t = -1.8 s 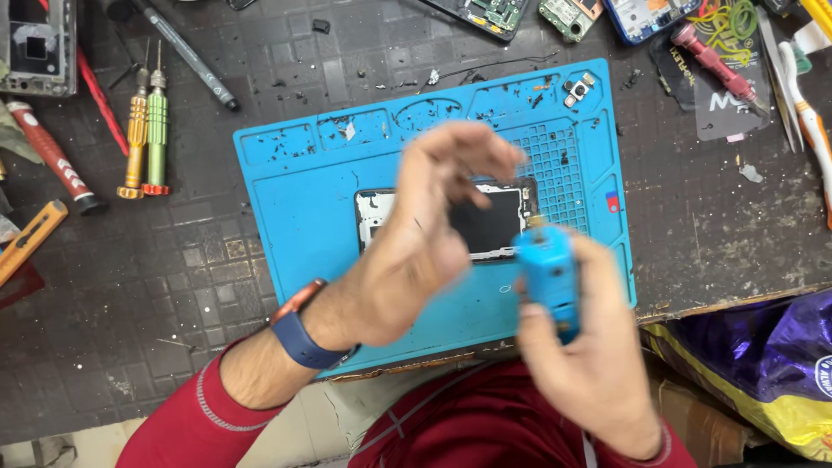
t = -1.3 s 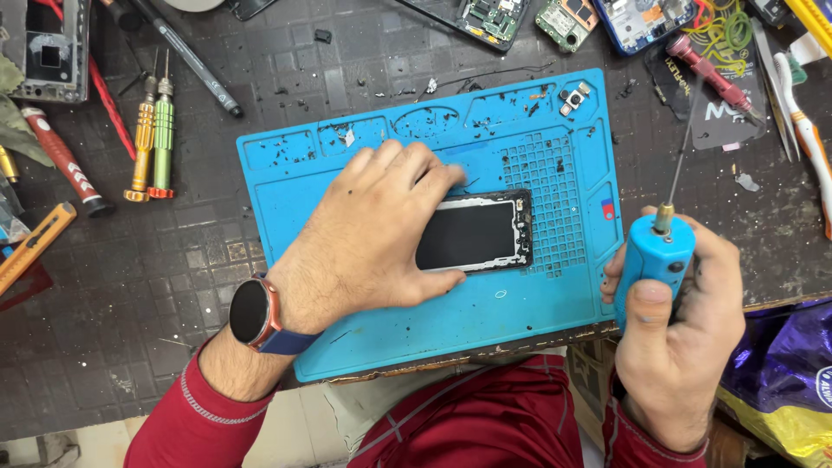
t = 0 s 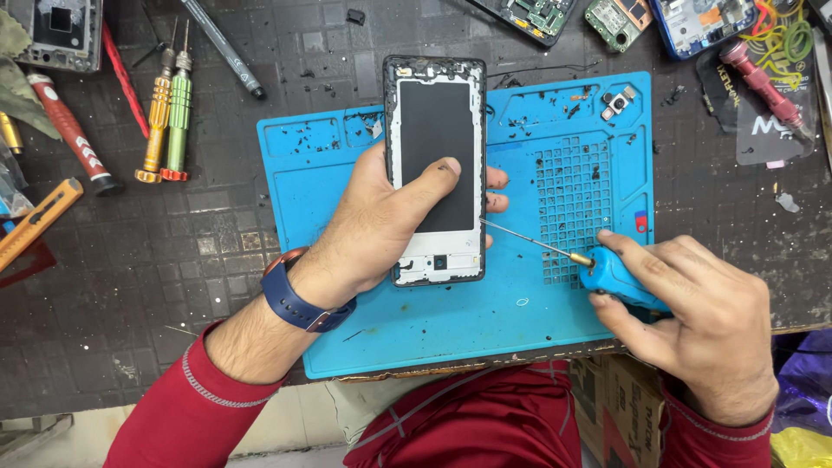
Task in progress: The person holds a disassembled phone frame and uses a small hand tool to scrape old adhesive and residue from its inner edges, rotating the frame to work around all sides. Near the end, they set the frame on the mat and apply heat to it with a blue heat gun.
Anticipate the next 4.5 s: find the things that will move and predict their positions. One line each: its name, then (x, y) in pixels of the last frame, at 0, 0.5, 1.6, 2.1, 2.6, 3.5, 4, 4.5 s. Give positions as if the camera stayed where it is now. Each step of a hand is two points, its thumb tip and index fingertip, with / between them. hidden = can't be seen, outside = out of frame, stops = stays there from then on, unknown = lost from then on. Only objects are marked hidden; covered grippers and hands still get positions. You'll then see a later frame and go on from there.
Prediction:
black and silver phone frame: (435, 169) (439, 169) (446, 164) (475, 281) (541, 180) (419, 213) (429, 198) (428, 195)
blue rotary glue remover tool: (611, 273) (615, 268) (614, 266) (662, 217) (731, 193) (629, 221) (615, 206) (607, 202)
left hand: (454, 160)/(473, 142) (457, 161)/(479, 148) (464, 159)/(488, 142) (491, 272)/(513, 244) (472, 190)/(485, 120) (461, 165)/(444, 113) (473, 160)/(463, 117) (469, 159)/(460, 111)
right hand: (600, 291)/(610, 236) (602, 283)/(614, 232) (597, 282)/(621, 236) (605, 267)/(623, 221) (650, 202)/(680, 185) (592, 232)/(628, 202) (584, 218)/(632, 200) (578, 217)/(630, 200)

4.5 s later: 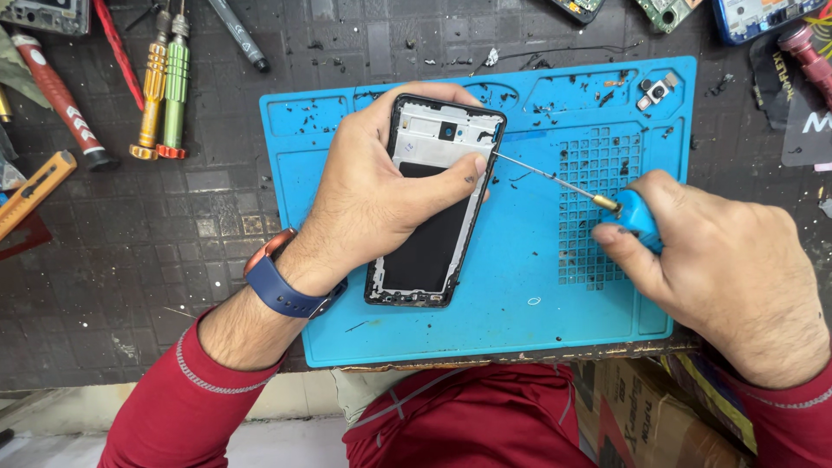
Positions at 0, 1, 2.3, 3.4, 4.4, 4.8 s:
black and silver phone frame: (433, 202) (434, 205) (425, 207) (422, 210) (476, 218) (445, 173)
blue rotary glue remover tool: (633, 217) (627, 224) (617, 237) (600, 260) (548, 288) (539, 324)
left hand: (481, 166)/(473, 110) (479, 174)/(475, 116) (472, 172)/(469, 120) (457, 174)/(460, 122) (381, 144)/(529, 146) (371, 101)/(493, 106)
right hand: (598, 231)/(660, 217) (593, 236)/(653, 222) (582, 251)/(641, 231) (573, 277)/(635, 251) (493, 286)/(519, 279) (499, 340)/(544, 293)

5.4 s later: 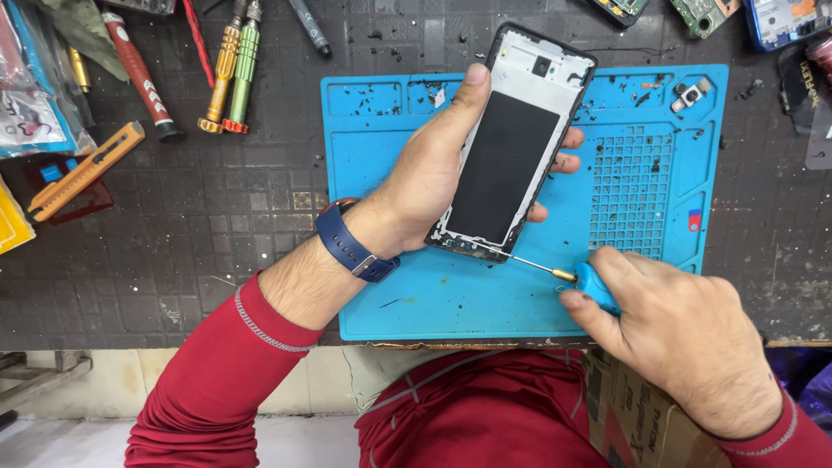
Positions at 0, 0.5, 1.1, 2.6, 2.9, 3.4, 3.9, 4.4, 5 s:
black and silver phone frame: (512, 143) (510, 143) (508, 143) (510, 143) (506, 143) (439, 111) (504, 169) (531, 212) (477, 146)
blue rotary glue remover tool: (593, 285) (589, 290) (586, 291) (582, 286) (582, 286) (580, 313) (667, 240) (648, 150) (603, 158)
left hand: (473, 67)/(565, 94) (476, 59)/(562, 99) (468, 68)/(559, 89) (464, 63)/(550, 85) (458, 69)/(555, 85) (396, 120)/(467, 45) (563, 190)/(560, 96) (582, 190)/(593, 100) (425, 45)/(496, 12)
right hand: (560, 293)/(612, 281) (556, 302)/(608, 283) (555, 305)/(611, 292) (552, 295)/(608, 283) (553, 296)/(607, 281) (560, 314)/(584, 293) (596, 235)/(625, 219) (597, 190)/(620, 146) (571, 176)/(623, 142)

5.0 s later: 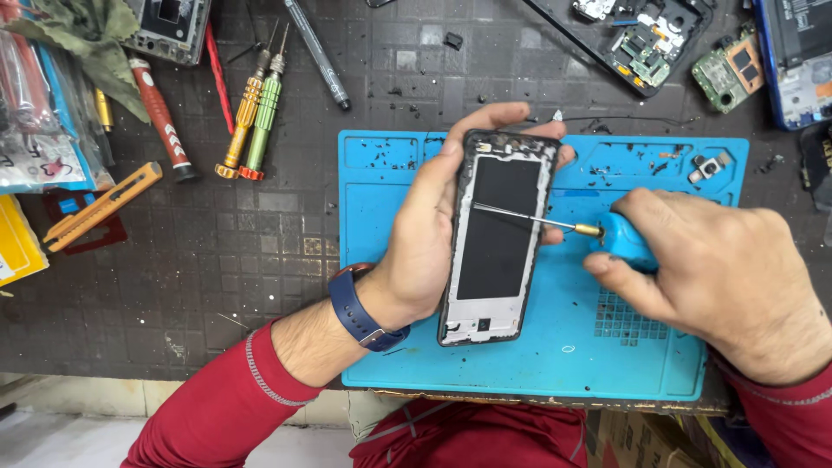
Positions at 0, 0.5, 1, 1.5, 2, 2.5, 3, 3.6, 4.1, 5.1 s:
black and silver phone frame: (498, 237) (504, 243) (506, 250) stops
left hand: (452, 140)/(524, 106) (465, 144)/(522, 159) (465, 150)/(523, 162) unknown

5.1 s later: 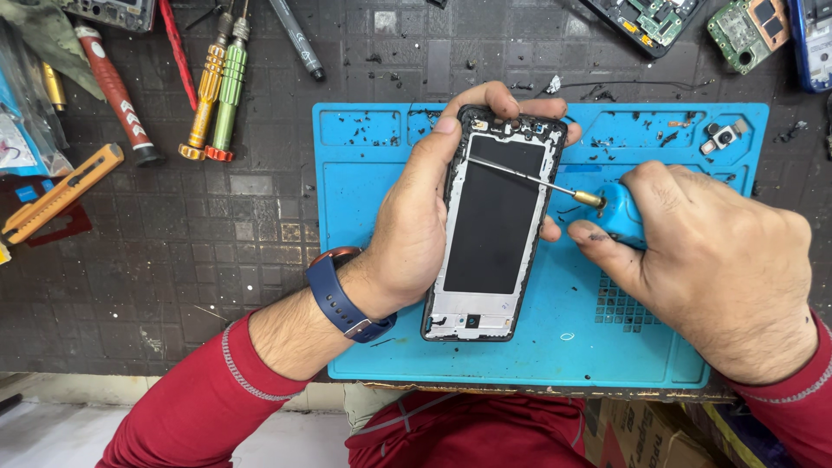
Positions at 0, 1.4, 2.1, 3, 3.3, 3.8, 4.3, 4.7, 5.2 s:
black and silver phone frame: (494, 224) (491, 233) (492, 232) (496, 233) (499, 238) (498, 243) (491, 239) stops
left hand: (445, 109)/(512, 119) (426, 111)/(515, 130) (423, 117)/(512, 132) (431, 122)/(521, 132) (434, 126)/(525, 135) (441, 131)/(532, 137) (443, 124)/(524, 123) stops

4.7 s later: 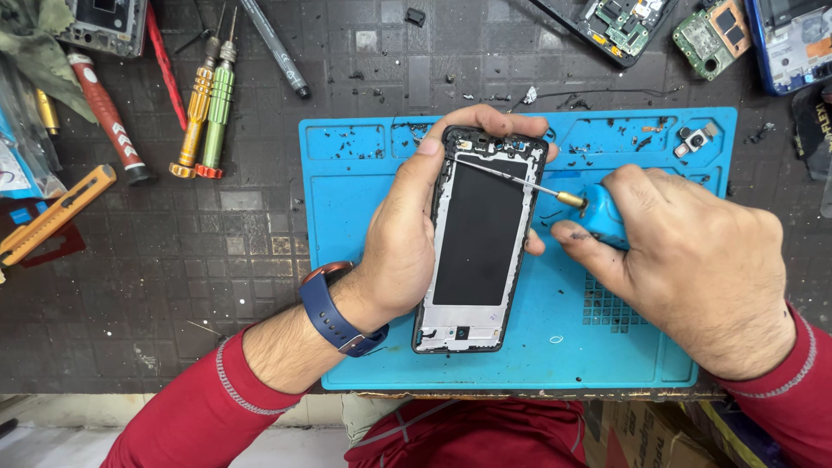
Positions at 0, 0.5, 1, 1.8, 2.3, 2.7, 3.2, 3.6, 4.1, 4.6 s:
right hand: (557, 229)/(633, 212) (558, 237)/(635, 217) (561, 231)/(636, 217) (559, 239)/(635, 221) stops

